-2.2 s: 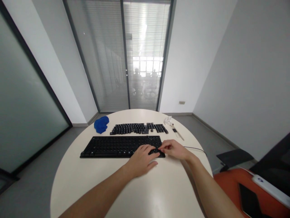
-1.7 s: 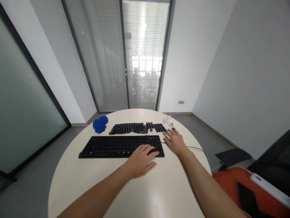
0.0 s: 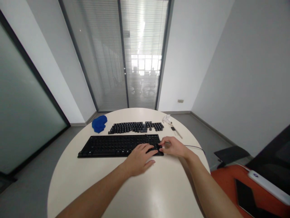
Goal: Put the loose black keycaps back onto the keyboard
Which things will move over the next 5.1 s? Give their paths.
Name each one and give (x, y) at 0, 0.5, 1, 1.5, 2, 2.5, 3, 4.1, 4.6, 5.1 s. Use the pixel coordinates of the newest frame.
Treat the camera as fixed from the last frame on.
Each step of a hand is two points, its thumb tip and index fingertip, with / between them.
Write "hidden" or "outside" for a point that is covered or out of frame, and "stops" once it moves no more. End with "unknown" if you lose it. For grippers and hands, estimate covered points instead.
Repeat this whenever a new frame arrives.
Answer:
right hand: (160, 150)/(161, 147) (161, 147)/(160, 146) (162, 151)/(162, 150) (162, 153)/(162, 151) (163, 155)/(161, 151) (162, 154)/(161, 150) (161, 154)/(159, 148) (161, 142)/(160, 144) (163, 133)/(162, 129) (160, 135)/(160, 135)

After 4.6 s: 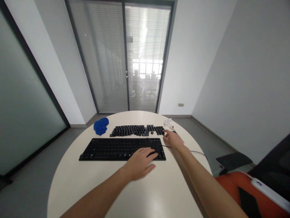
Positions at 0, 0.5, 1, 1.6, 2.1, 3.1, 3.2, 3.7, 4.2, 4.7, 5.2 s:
small black keycap: (163, 133) (162, 139) (161, 148) (159, 152) (159, 151) (159, 152) (159, 151) (159, 152) (159, 152) hidden hidden
left hand: (155, 166)/(159, 155) (153, 164)/(157, 154) (152, 160)/(155, 153) stops
right hand: (165, 137)/(164, 132) (163, 139)/(162, 139) (159, 151)/(160, 151) (161, 153)/(159, 151) (159, 150)/(156, 144) (158, 150)/(157, 139) (158, 150)/(157, 139) (159, 149)/(158, 137) (163, 140)/(160, 131) (164, 139)/(161, 134) (164, 139)/(162, 136)

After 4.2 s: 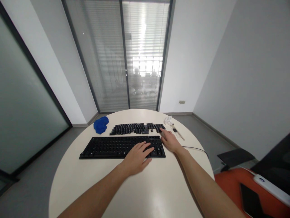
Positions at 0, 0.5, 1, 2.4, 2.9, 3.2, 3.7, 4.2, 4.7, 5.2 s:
small black keycap: (160, 131) (161, 132) (163, 134) (155, 142) (156, 143) (155, 147) stops
right hand: (163, 137)/(160, 128) (164, 136)/(161, 132) (163, 136)/(161, 134) (156, 141)/(153, 142) (156, 144)/(154, 143) (155, 147)/(155, 148) (155, 149)/(155, 150) (156, 144)/(154, 136) (156, 148)/(153, 135) (156, 148)/(154, 135)

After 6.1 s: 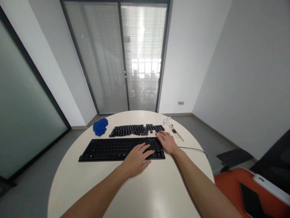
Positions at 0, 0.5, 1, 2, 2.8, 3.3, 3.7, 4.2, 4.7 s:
small black keycap: (157, 132) (160, 136) (162, 137) (154, 144) (150, 149) stops
left hand: (150, 161)/(155, 152) (149, 161)/(154, 152) (149, 161)/(155, 152) (148, 158)/(148, 147) (147, 158)/(148, 147) (147, 158)/(148, 147) (146, 158)/(148, 147) (147, 157)/(152, 151) (147, 158)/(152, 152)
right hand: (157, 135)/(156, 134) (159, 135)/(158, 138) (163, 139)/(162, 136) (153, 145)/(153, 143) (150, 151)/(149, 148) (150, 152)/(151, 150) (151, 151)/(152, 151) (153, 145)/(151, 143) (151, 149)/(150, 138)

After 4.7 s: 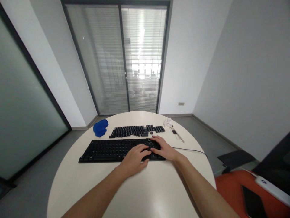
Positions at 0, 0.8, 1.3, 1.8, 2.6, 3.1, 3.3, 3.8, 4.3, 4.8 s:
small black keycap: (151, 133) (151, 133) (151, 133) (151, 132) (141, 149) (142, 151) (141, 151) (141, 150) hidden hidden
left hand: (147, 160)/(152, 153) (145, 158)/(149, 150) (143, 159)/(142, 144) (142, 159)/(142, 144) (138, 158)/(140, 145) (138, 157)/(140, 145) (137, 154)/(140, 145) (139, 147)/(138, 139) (143, 149)/(136, 138) (143, 150)/(137, 138)
right hand: (152, 150)/(150, 139) (153, 146)/(152, 138) (155, 134)/(153, 133) (152, 133)/(151, 133) (142, 150)/(141, 150) (142, 153)/(141, 152) (143, 153)/(141, 152) (148, 143)/(146, 139) (151, 144)/(150, 138) (152, 141)/(150, 138)

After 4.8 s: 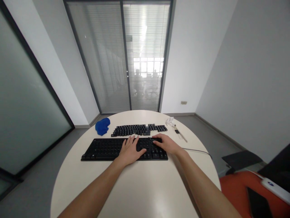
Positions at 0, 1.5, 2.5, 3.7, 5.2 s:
long black keycap: (166, 129) (166, 129) (169, 135) (164, 143) (163, 146)
right hand: (154, 141)/(152, 138) (166, 135)/(166, 130) (171, 137)/(172, 137) (165, 145)/(164, 144) (161, 146)/(164, 144)

